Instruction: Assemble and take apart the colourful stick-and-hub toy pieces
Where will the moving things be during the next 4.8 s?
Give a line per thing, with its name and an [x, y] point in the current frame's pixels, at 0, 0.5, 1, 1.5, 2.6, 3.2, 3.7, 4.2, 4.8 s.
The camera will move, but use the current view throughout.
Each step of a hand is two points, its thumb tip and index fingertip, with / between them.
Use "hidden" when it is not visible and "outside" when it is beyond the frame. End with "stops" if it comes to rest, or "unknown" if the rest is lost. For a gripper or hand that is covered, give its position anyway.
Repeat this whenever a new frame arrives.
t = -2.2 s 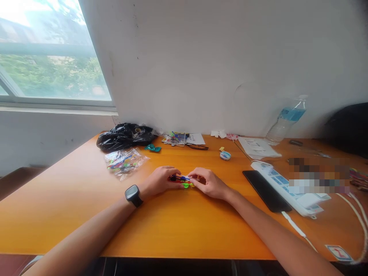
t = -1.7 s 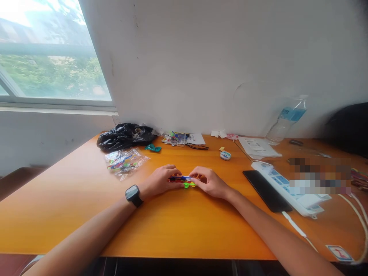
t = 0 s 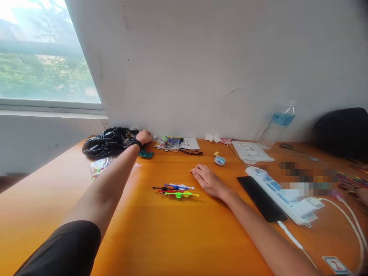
clear zip bag: hidden [137, 136] [169, 168] [176, 173] [174, 134] [173, 131] [170, 126] [171, 134] [178, 146]
left hand: [152, 138]/[151, 136] [142, 123]/[141, 121] [167, 147]/[167, 151] [173, 155]/[174, 151] [163, 152]/[166, 144] [162, 150]/[167, 140] [156, 131]/[157, 128] [163, 133]/[166, 134] [176, 154]/[187, 126]
right hand: [195, 172]/[190, 175] [194, 173]/[192, 175] [172, 149]/[167, 135] [183, 148]/[174, 141] [197, 131]/[200, 124] [193, 120]/[191, 130] [192, 128]/[185, 121] [182, 135]/[170, 130] [187, 122]/[167, 136]

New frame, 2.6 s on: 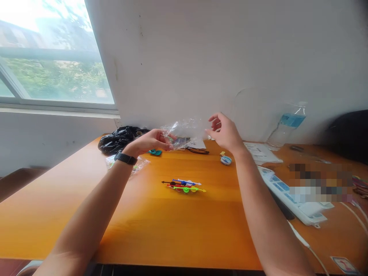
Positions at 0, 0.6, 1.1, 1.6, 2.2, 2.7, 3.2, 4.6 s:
clear zip bag: [184, 132] [184, 129] [182, 124] [182, 131] [188, 142] [187, 143] [190, 141] [179, 145]
left hand: [173, 148]/[176, 141] [173, 146]/[177, 137] [168, 128]/[169, 126] [175, 130]/[177, 132] [186, 150]/[197, 124] [186, 152]/[200, 127] [180, 148]/[195, 125] [175, 155]/[188, 140]
right hand: [205, 130]/[208, 123] [203, 118]/[201, 128] [203, 125]/[195, 120] [194, 131]/[181, 127] [198, 120]/[178, 133] [189, 130]/[175, 144] [191, 123]/[175, 135] [192, 139]/[196, 141]

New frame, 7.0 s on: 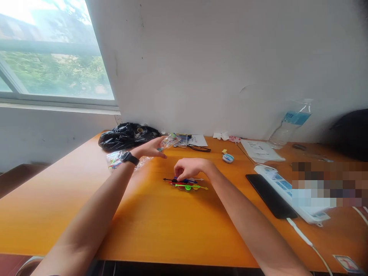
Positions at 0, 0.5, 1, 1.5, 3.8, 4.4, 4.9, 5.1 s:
clear zip bag: [169, 142] [171, 140] [177, 141] [183, 135] [173, 139] [184, 145] stops
blue stick-and-hub piece: [186, 181] [190, 175] [208, 120] [194, 129] [174, 148] [180, 154] [182, 156] [183, 157]
black stick-and-hub piece: [174, 181] [174, 181] [174, 181] [174, 181] [175, 176] [198, 131] [192, 134] [191, 138]
left hand: [168, 157]/[173, 137] [167, 154]/[173, 133] [178, 156]/[180, 134] [184, 147]/[187, 129] [179, 149]/[179, 144] [186, 161]/[188, 155] [188, 161]/[192, 153] [188, 162]/[193, 153]
right hand: [179, 183]/[179, 181] [186, 175]/[184, 172] [213, 115]/[217, 116] [196, 124]/[201, 124] [179, 175]/[182, 173] [204, 129]/[200, 131] [199, 130]/[192, 131] [195, 133]/[191, 132]

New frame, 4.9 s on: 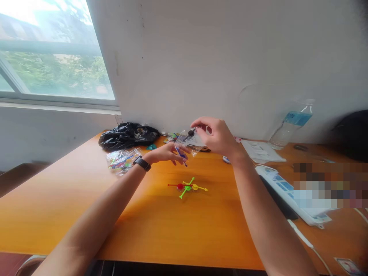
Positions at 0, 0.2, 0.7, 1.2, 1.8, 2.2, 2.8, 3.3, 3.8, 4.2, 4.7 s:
clear zip bag: [185, 144] [185, 144] [183, 143] [185, 143] [181, 145] [180, 142] [179, 145] [179, 150] stops
blue stick-and-hub piece: [181, 156] [182, 156] [184, 154] [190, 153] [188, 160] [175, 152] [175, 155] [180, 163] stops
black stick-and-hub piece: [191, 133] [190, 138] [190, 145] [192, 147] [184, 157] [173, 151] [172, 154] [177, 159] stops
red stick-and-hub piece: [180, 186] [180, 186] [180, 186] [180, 186] [180, 186] [180, 186] [177, 183] [185, 136] [185, 138] [187, 140] [182, 163]
left hand: [187, 161]/[192, 153] [187, 161]/[193, 153] [188, 157]/[193, 150] [184, 161]/[191, 148] [186, 161]/[192, 153] [182, 158]/[183, 155] [179, 162]/[182, 157] [181, 164]/[184, 158] stops
right hand: [198, 130]/[192, 131] [194, 133]/[190, 132] [190, 138]/[189, 139] [195, 138]/[194, 141] [191, 138]/[187, 136] [184, 176]/[183, 174] [181, 188]/[178, 184] [183, 133]/[185, 134] [184, 137]/[185, 139] [188, 137]/[187, 138] [189, 140]/[187, 142]

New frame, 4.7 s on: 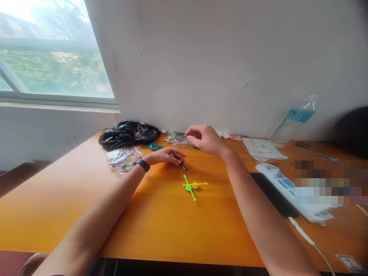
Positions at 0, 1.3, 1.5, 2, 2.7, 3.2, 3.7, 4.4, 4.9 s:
clear zip bag: [179, 149] [180, 149] [180, 149] [179, 150] [180, 143] [181, 150] [181, 154] [180, 157] [180, 157]
green stick-and-hub piece: [189, 188] [189, 129] [188, 135] [182, 156] [176, 149] [182, 156] [181, 158] [179, 159] [179, 160]
yellow stick-and-hub piece: [195, 185] [195, 185] [195, 185] [195, 185] [176, 168] [189, 136] [187, 156] [184, 161] [186, 161]
left hand: [182, 164]/[187, 158] [184, 162]/[187, 158] [185, 162]/[188, 159] [185, 165]/[186, 164] [181, 162]/[180, 160] [185, 163]/[185, 162] [185, 165]/[187, 162] [183, 153]/[185, 152] [183, 149]/[179, 147]
right hand: [189, 138]/[187, 140] [193, 123]/[188, 122] [193, 128]/[186, 129] [186, 140]/[182, 144] [181, 175]/[177, 172] [188, 130]/[185, 130] [182, 144]/[185, 148] [185, 147]/[186, 150] [191, 145]/[186, 140]

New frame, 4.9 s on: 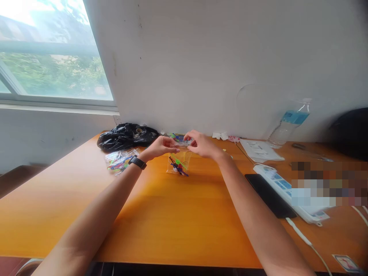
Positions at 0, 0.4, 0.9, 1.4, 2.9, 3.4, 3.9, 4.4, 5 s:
clear zip bag: [179, 159] [175, 155] [178, 151] [179, 147] [183, 143] [183, 145] [182, 151] [185, 148] [182, 143]
blue stick-and-hub piece: [180, 169] [175, 164] [179, 160] [181, 156] [186, 154] [185, 153] [184, 161] [187, 157] [184, 152]
black stick-and-hub piece: [175, 165] [171, 161] [174, 157] [175, 152] [180, 151] [179, 150] [179, 157] [181, 154] [178, 148]
red stick-and-hub piece: [178, 167] [173, 162] [177, 158] [178, 155] [184, 153] [183, 152] [182, 159] [185, 156] [182, 150]
green stick-and-hub piece: [178, 162] [174, 159] [177, 154] [179, 151] [183, 148] [182, 147] [182, 154] [183, 151] [181, 144]
yellow stick-and-hub piece: [185, 163] [181, 158] [185, 155] [187, 149] [192, 146] [191, 146] [191, 155] [193, 149] [191, 143]
left hand: [182, 151]/[178, 149] [179, 143]/[177, 144] [175, 138]/[176, 133] [175, 131]/[176, 130] [177, 127]/[175, 126] [179, 129]/[176, 124] [183, 136]/[182, 134] [179, 133]/[175, 135] [177, 127]/[176, 128]
right hand: [190, 147]/[185, 142] [187, 146]/[184, 138] [191, 136]/[191, 136] [195, 130]/[194, 134] [196, 125]/[192, 126] [196, 128]/[195, 131] [184, 135]/[187, 141] [195, 133]/[193, 134] [200, 129]/[194, 131]

